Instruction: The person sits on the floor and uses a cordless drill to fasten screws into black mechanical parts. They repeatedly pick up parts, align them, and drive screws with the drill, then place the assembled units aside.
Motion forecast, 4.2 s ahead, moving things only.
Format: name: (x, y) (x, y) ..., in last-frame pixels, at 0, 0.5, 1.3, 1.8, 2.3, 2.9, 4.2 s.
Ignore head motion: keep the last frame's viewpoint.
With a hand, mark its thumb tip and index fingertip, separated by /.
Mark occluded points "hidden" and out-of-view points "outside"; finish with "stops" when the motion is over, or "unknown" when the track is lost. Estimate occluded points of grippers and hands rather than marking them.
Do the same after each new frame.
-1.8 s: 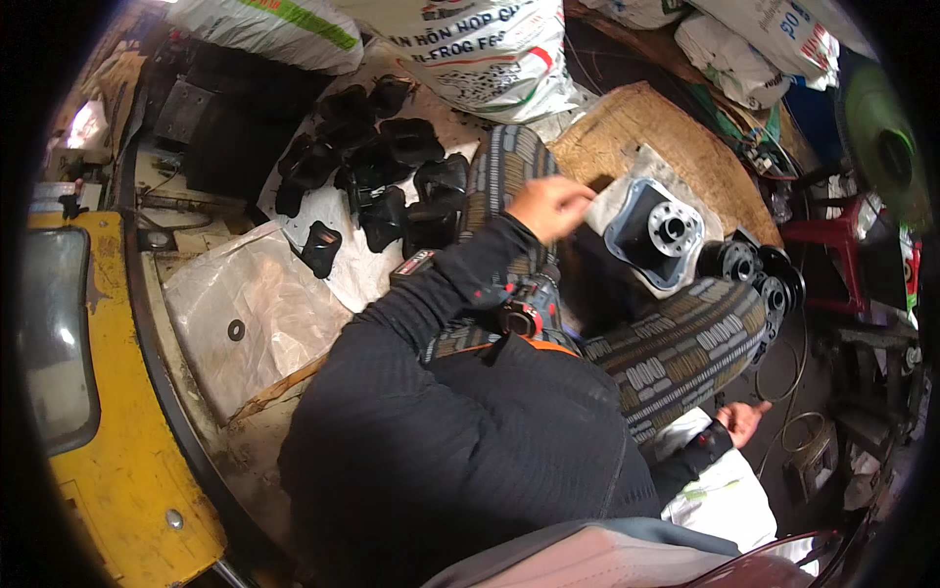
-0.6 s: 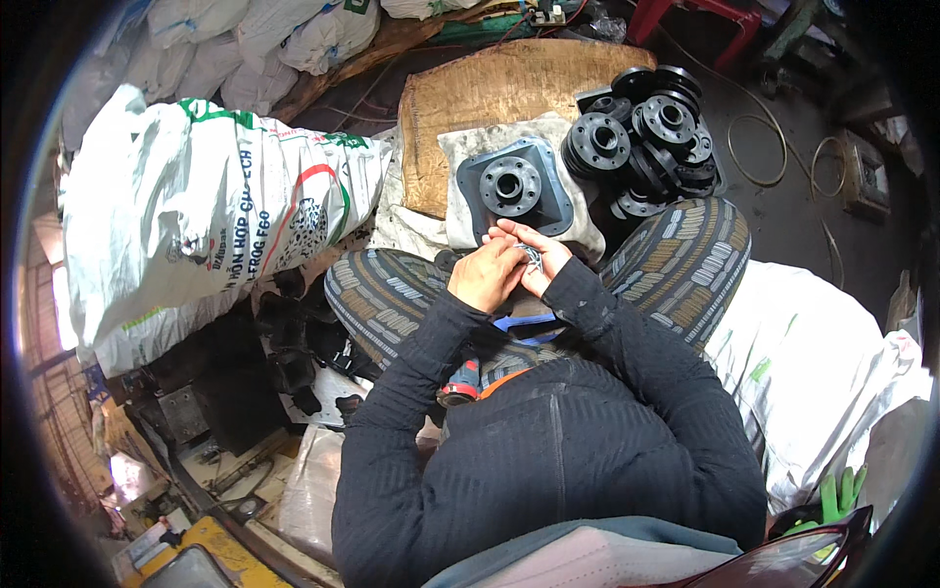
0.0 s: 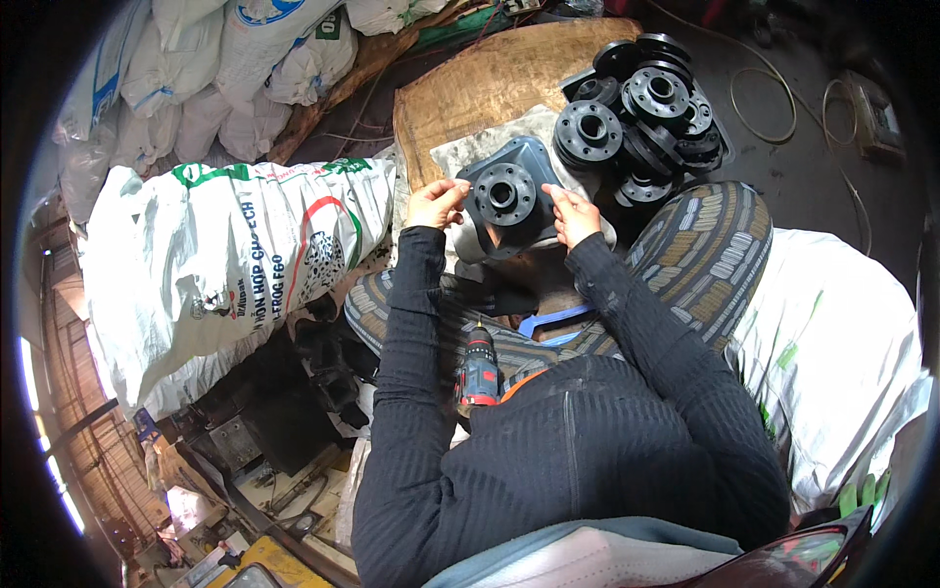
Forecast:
blue and red cordless drill: (479, 370) (479, 370) (479, 370) (479, 370) (479, 370) (422, 330) (403, 206)
handful of silver screws: (545, 226) (550, 200) (540, 203) stops
left hand: (464, 187)/(465, 185) (475, 185)/(469, 180) (460, 189)/(462, 186) (465, 182)/(471, 185) (458, 212)/(449, 196) (444, 357)/(425, 332) (417, 238)/(412, 235)
right hand: (552, 189)/(542, 191) (521, 193)/(525, 199) (512, 197)/(512, 200) (518, 193)/(527, 199) (511, 197)/(524, 197) (518, 198)/(531, 202) (514, 199)/(526, 205)

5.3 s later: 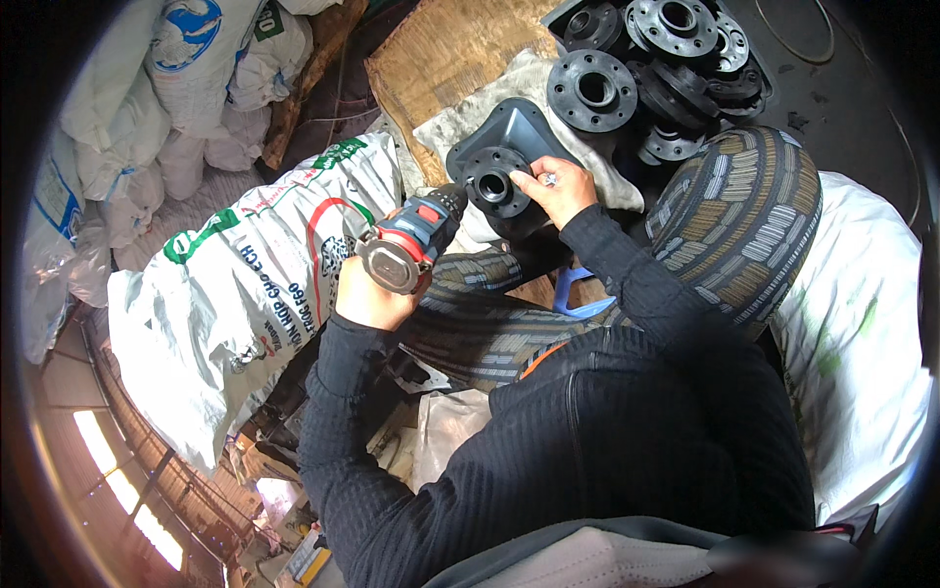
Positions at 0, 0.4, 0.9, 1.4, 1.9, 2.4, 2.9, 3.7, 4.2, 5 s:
blue and red cordless drill: (413, 238) (401, 231) (407, 230) (418, 299) (447, 320) (440, 318) (449, 328) (471, 338) (429, 308) (438, 261)
handful of silver screws: (546, 179) (549, 182) (552, 181) (572, 188) (553, 220) (541, 243) (540, 238) (540, 248) (575, 222) (563, 180)
left hand: (425, 267)/(412, 233) (394, 259)/(399, 223) (411, 253)/(419, 222) (454, 326)/(445, 303) (480, 343)/(462, 314) (468, 335)/(459, 315) (479, 347)/(467, 328) (479, 357)/(466, 316) (454, 326)/(443, 304) (435, 293)/(430, 241)
right hand: (516, 178)/(533, 177) (517, 180)/(534, 181) (521, 182)/(536, 181) (570, 152)/(527, 157) (543, 194)/(504, 187) (517, 230)/(494, 225) (522, 213)/(517, 209) (521, 222)/(516, 218) (561, 184)/(546, 191) (524, 182)/(533, 177)

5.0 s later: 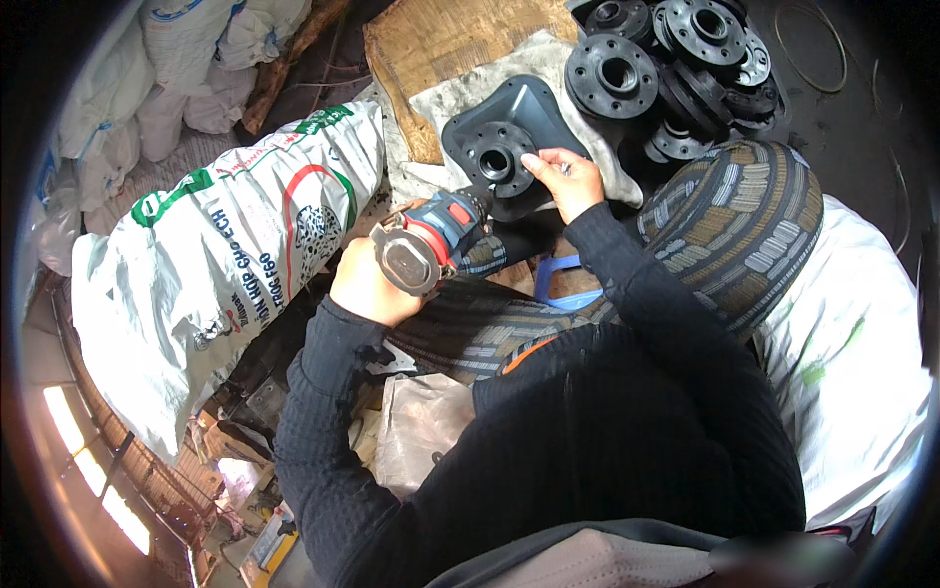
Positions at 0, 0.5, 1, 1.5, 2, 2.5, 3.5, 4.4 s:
blue and red cordless drill: (430, 238) (436, 232) (452, 318) (452, 320) (465, 318) (445, 240) (468, 216) (448, 305)
handful of silver screws: (564, 168) (559, 162) (562, 195) (550, 208) (542, 213) hidden hidden (552, 209)
left hand: (424, 273)/(423, 216) (434, 269)/(429, 237) (474, 320)/(470, 299) (481, 328)/(472, 299) (468, 333)/(453, 277) (452, 271)/(445, 232) (464, 253)/(458, 219) (464, 314)/(458, 287)
right hand: (525, 164)/(532, 161) (522, 162)/(532, 158) (558, 158)/(527, 148) (540, 174)/(513, 170) (537, 173)/(510, 169) (530, 147)/(525, 148) (519, 156)/(520, 156) (544, 175)/(514, 167)

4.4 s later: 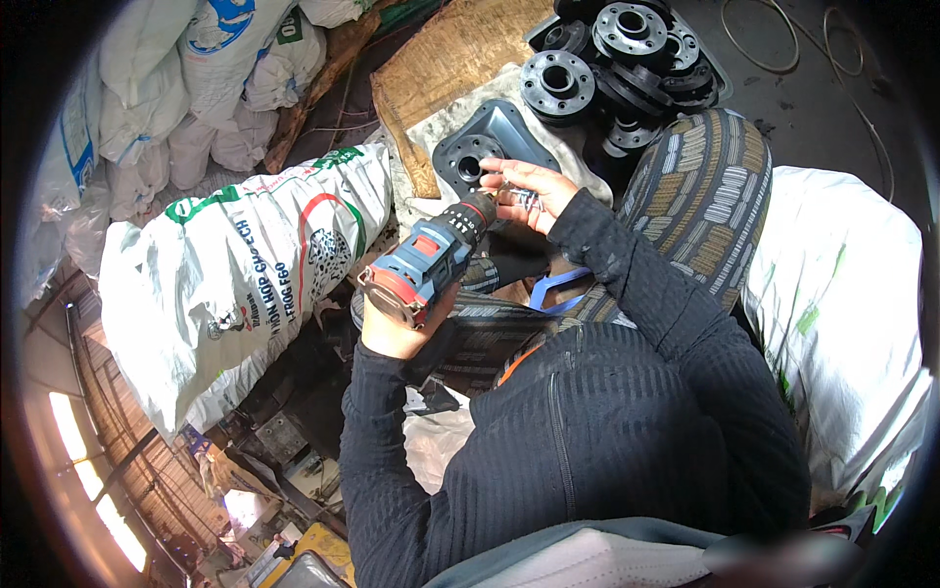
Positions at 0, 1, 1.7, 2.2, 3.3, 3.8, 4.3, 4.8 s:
blue and red cordless drill: (423, 265) (401, 168) (409, 162) (449, 336) (473, 374) stops
black square plastic horn: (491, 147) (491, 149) (493, 156) (487, 155) (405, 214) (415, 232) stops
black round flange with holes: (473, 165) (474, 169) (475, 173) (476, 161) (390, 238) hidden hidden hidden
handful of silver screws: (521, 198) (530, 170) (531, 176) hidden hidden hidden hidden hidden
black round flange with holes: hidden hidden hidden hidden (548, 98) (573, 53) (594, 35) (577, 36)
left hand: (444, 288)/(437, 262) (419, 201)/(407, 170) (418, 192)/(420, 165) (457, 364)/(439, 314) (376, 239)/(382, 246) (118, 358)/(111, 362) (120, 284)/(120, 286) (82, 363)/(91, 369)
right hand: (510, 168)/(486, 167) (495, 167)/(502, 167) (498, 172)/(505, 171) (512, 149)/(519, 144) (542, 80)/(551, 71) (567, 33)/(571, 31) (597, 22)/(600, 22) (584, 28)/(582, 24)

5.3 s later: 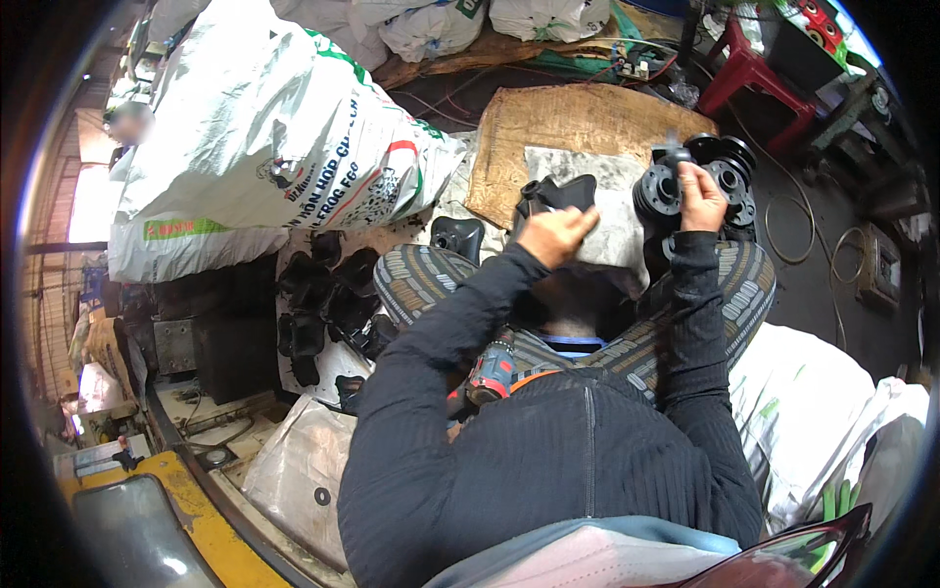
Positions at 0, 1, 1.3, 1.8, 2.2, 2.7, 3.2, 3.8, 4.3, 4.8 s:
black square plastic horn: (558, 200) (551, 222) (551, 222) (549, 218) (560, 218) (571, 217) stops
black round flange with holes: (677, 173) (603, 198) (583, 211) (546, 212) (553, 211) (577, 206) (579, 207) (575, 210) (569, 211) (562, 208)
left hand: (577, 239)/(600, 208) (211, 89)/(199, 89) (221, 91)/(204, 87) (237, 110)/(217, 97) (237, 112)/(217, 96) (228, 116)/(193, 103) (566, 275)/(577, 257) (554, 211)/(556, 201) (556, 196)/(560, 185) (548, 188)/(542, 185)
right hand: (681, 169)/(680, 163) (612, 205)/(615, 200) (588, 225)/(590, 216) (546, 230)/(552, 223) (556, 226)/(564, 222) (573, 221)/(583, 217) (589, 239)/(561, 230) (607, 233)/(592, 231) (587, 217)/(587, 223) (588, 211)/(587, 216)

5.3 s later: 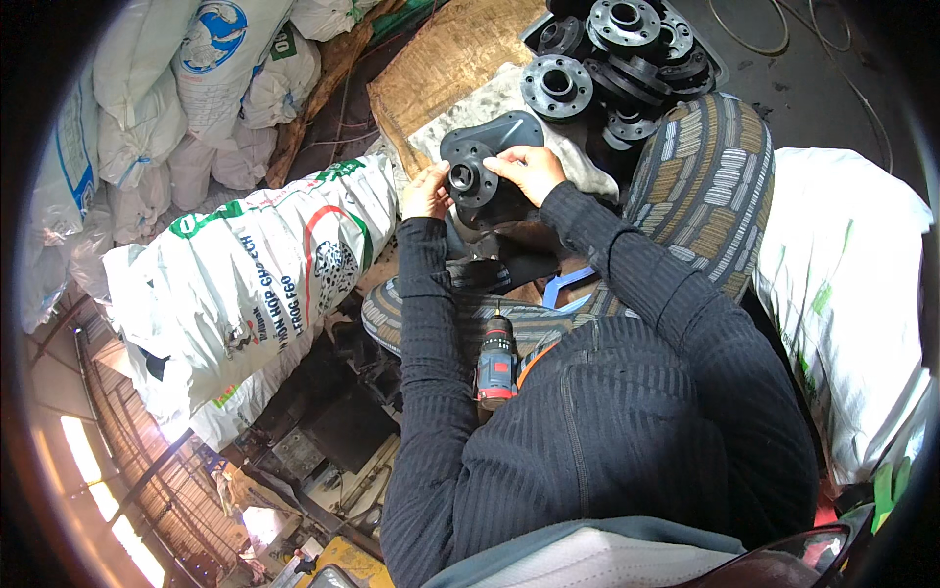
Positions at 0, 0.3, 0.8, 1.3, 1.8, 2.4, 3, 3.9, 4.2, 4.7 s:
blue and red cordless drill: (496, 363) (496, 363) (496, 363) (496, 363) (496, 363) (496, 363) (473, 345) (375, 209) (379, 202) (389, 199)
left hand: (442, 164)/(443, 165) (443, 167)/(447, 164) (443, 161)/(454, 156) (443, 161)/(455, 163) (447, 155)/(459, 164) (442, 168)/(445, 161) (482, 362)/(462, 334) (401, 228)/(397, 224) (401, 228)/(390, 205) (399, 222)/(399, 197)
right hand: (486, 167)/(498, 168) (491, 169)/(509, 172) (491, 166)/(508, 175) (491, 167)/(509, 174) (495, 167)/(512, 174) (494, 170)/(513, 177) (497, 176)/(521, 183) stops

